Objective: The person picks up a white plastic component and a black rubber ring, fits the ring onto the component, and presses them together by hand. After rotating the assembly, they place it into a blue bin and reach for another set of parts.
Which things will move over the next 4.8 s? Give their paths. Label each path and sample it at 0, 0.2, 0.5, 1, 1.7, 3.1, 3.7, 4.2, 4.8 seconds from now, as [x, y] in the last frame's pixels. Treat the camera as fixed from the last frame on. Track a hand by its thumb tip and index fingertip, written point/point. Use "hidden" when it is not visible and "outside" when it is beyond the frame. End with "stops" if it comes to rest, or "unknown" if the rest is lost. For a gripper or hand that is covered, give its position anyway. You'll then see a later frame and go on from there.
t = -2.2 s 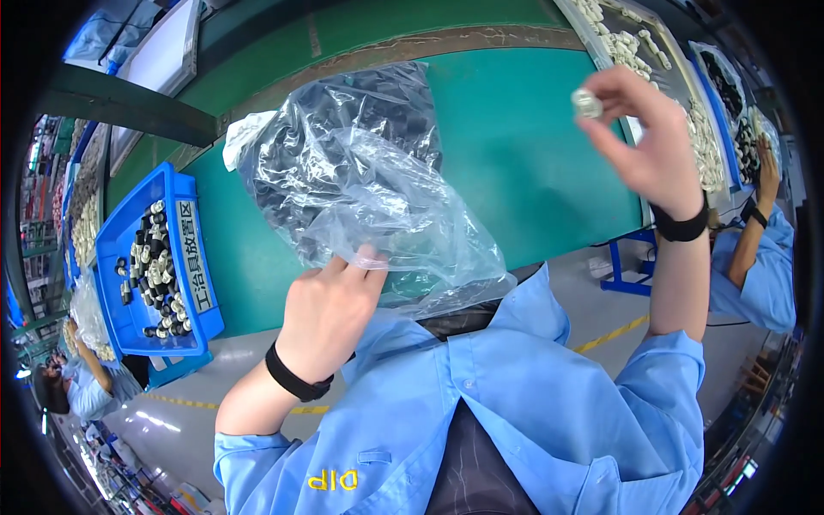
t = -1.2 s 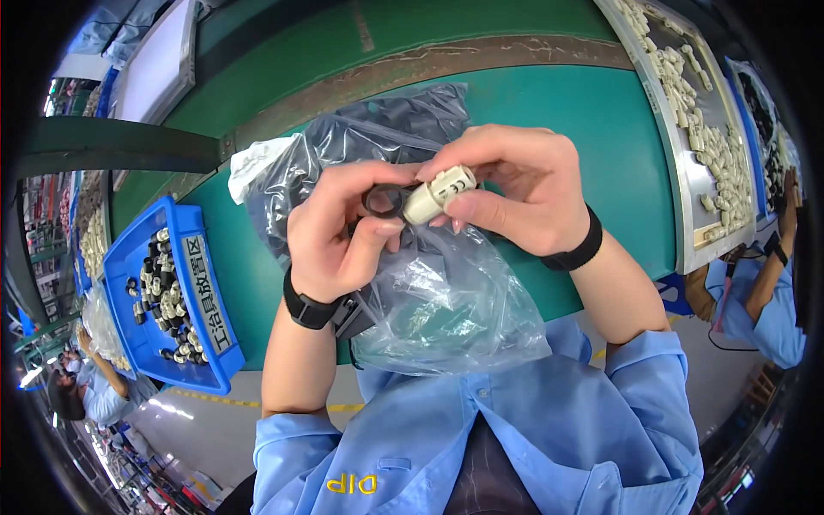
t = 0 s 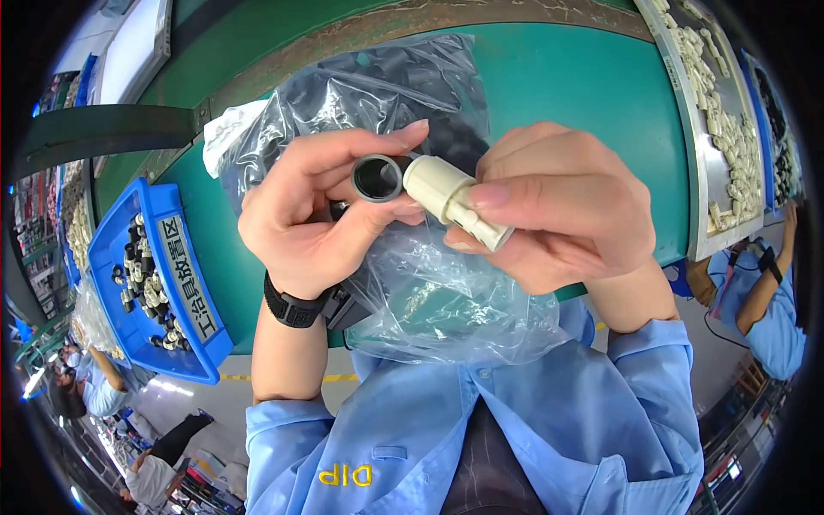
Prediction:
white plastic component: [453, 201] [463, 187] [444, 201] [417, 194] [438, 217] [410, 203] [423, 207] [426, 216] [423, 227]
black rubber ring: [377, 178] [385, 175] [386, 177] [385, 180] [385, 174] [389, 179] [405, 171] [412, 179] [410, 182]
left hand: [408, 186]/[386, 130] [408, 186]/[381, 136] [413, 185]/[374, 146] [412, 185]/[381, 143] [417, 189]/[361, 131] [420, 185]/[392, 143] [409, 186]/[396, 148] stops
right hand: [462, 232]/[478, 186] [465, 226]/[482, 190] [461, 234]/[458, 207] [450, 243]/[434, 226] [457, 243]/[473, 244] [470, 227]/[445, 204] [440, 268]/[457, 225] [427, 274]/[443, 221] [433, 278]/[453, 192]

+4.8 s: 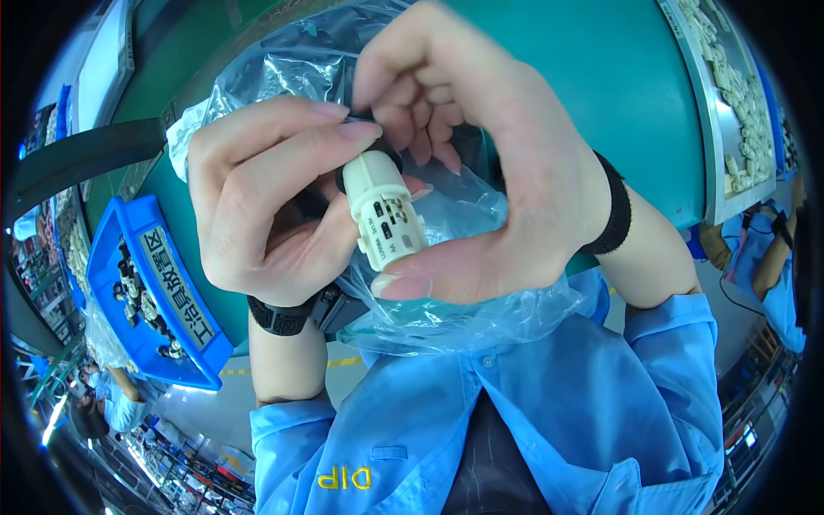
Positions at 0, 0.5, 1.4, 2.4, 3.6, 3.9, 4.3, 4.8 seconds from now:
white plastic component: [384, 210] [386, 198] [381, 203] [348, 197] [373, 196] [373, 161] [375, 213] [383, 225]
black rubber ring: [366, 157] [377, 151] [363, 162] [351, 147] [359, 155] [341, 135] [366, 162] [382, 175]
left hand: [376, 155]/[344, 121] [370, 160]/[359, 123] [390, 169]/[349, 119] [400, 169]/[352, 98] [370, 161]/[357, 114] [360, 149]/[323, 90] [369, 161]/[351, 102] [399, 184]/[377, 125]
right hand: [401, 273]/[413, 161] [380, 281]/[408, 191] [400, 279]/[394, 183] [365, 270]/[394, 194] [387, 248]/[403, 171] [385, 191]/[387, 144] [393, 230]/[400, 214] [398, 235]/[417, 218]

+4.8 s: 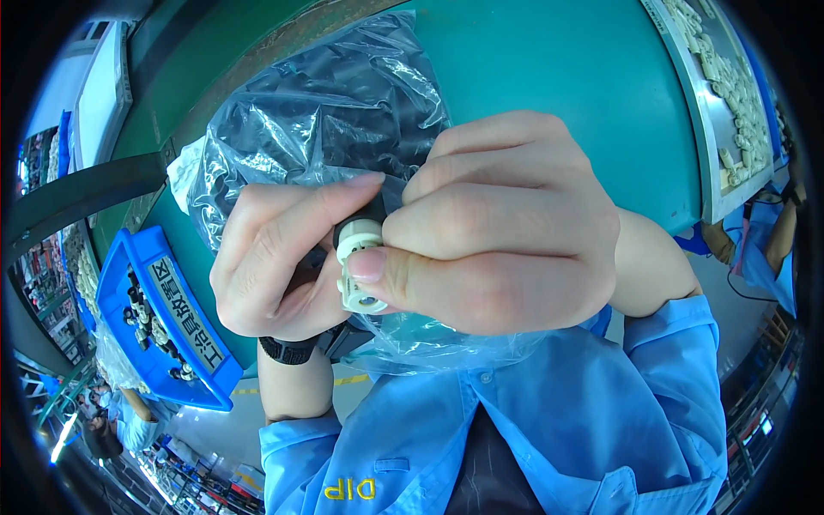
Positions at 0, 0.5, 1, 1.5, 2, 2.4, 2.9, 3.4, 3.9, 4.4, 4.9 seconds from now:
white plastic component: [363, 264] [363, 257] [368, 250] [344, 226] [304, 192] [145, 315] hidden hidden hidden hidden hidden
black rubber ring: [359, 218] [360, 216] [358, 220] [330, 195] [281, 201] [140, 331] hidden hidden hidden hidden hidden
left hand: [380, 220]/[353, 169] [381, 220]/[369, 187] [373, 226]/[372, 193] [366, 209]/[340, 171] [346, 215]/[273, 173] [168, 325]/[135, 322] [218, 423]/[199, 415] outside outside outside [401, 346]/[422, 331]
right hand: [376, 272]/[389, 260] [378, 274]/[370, 251] [380, 270]/[362, 244] [373, 266]/[345, 209] [405, 99]/[380, 61] outside outside outside outside outside outside

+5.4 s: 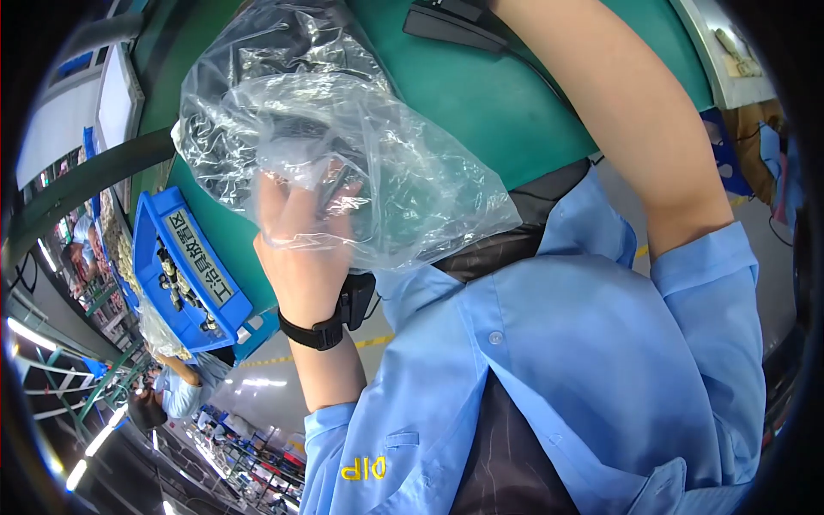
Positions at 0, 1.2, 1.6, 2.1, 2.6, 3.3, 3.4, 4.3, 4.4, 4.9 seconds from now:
white plastic component: hidden hidden hidden hidden hidden [250, 48] [247, 75] [245, 49] [245, 46] [235, 52]
black rubber ring: hidden hidden [194, 92] [221, 87] [207, 91] [211, 97] [203, 94] [240, 83] stops
left hand: [337, 193]/[337, 158] [185, 94]/[172, 89] [175, 89]/[201, 66] [253, 64]/[225, 49] [242, 66]/[225, 58] [240, 72]/[229, 66] [229, 76]/[223, 64] [280, 78]/[242, 37] [281, 78]/[243, 39] [281, 74]/[247, 50]

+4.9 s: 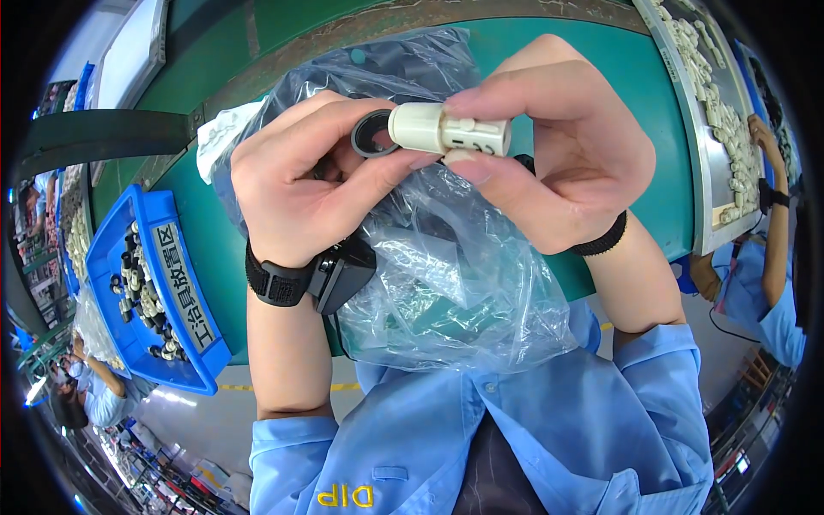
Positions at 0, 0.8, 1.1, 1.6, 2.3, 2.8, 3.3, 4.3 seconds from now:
white plastic component: [448, 131] [413, 153] [406, 146] [442, 129] [425, 134] [407, 151] [457, 132] [421, 137]
black rubber ring: [375, 134] [375, 122] [369, 126] [368, 116] [375, 116] [375, 120] [371, 114] [372, 114]
left hand: [417, 152]/[400, 103] [386, 138]/[406, 82] [384, 135]/[383, 83] [389, 131]/[377, 78] [392, 136]/[376, 79] [372, 133]/[397, 85] [390, 128]/[391, 75] [376, 130]/[389, 79]
right hand: [457, 154]/[462, 93] [448, 166]/[416, 163] [451, 154]/[422, 159] [449, 132]/[438, 102] [429, 169]/[415, 126] [429, 179]/[421, 146] [436, 187]/[440, 151] [442, 170]/[467, 154]

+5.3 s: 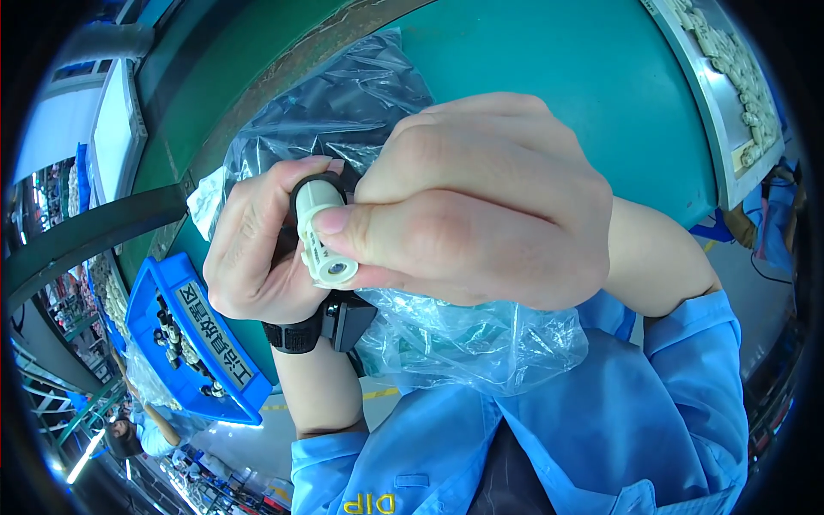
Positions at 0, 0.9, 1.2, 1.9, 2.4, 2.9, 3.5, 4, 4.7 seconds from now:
white plastic component: [326, 233] [332, 236] [335, 236] [338, 241] [339, 252] [340, 252] [347, 232] [348, 241] [256, 374]
black rubber ring: [317, 191] [322, 193] [323, 196] [321, 203] [311, 214] [322, 206] [340, 200] [331, 202] hidden
left hand: [359, 189]/[312, 154] [365, 196]/[312, 152] [364, 201]/[314, 162] [369, 211]/[298, 175] [388, 218]/[299, 170] [387, 212]/[305, 173] [381, 215]/[315, 170] [365, 213]/[312, 169] [278, 336]/[259, 316]
right hand: [353, 248]/[343, 211] [362, 253]/[382, 222] [365, 243]/[393, 225] [353, 264]/[383, 233] [358, 308]/[376, 228] [349, 330]/[363, 228] [351, 301]/[366, 233] [370, 306]/[362, 229] [513, 299]/[497, 209]

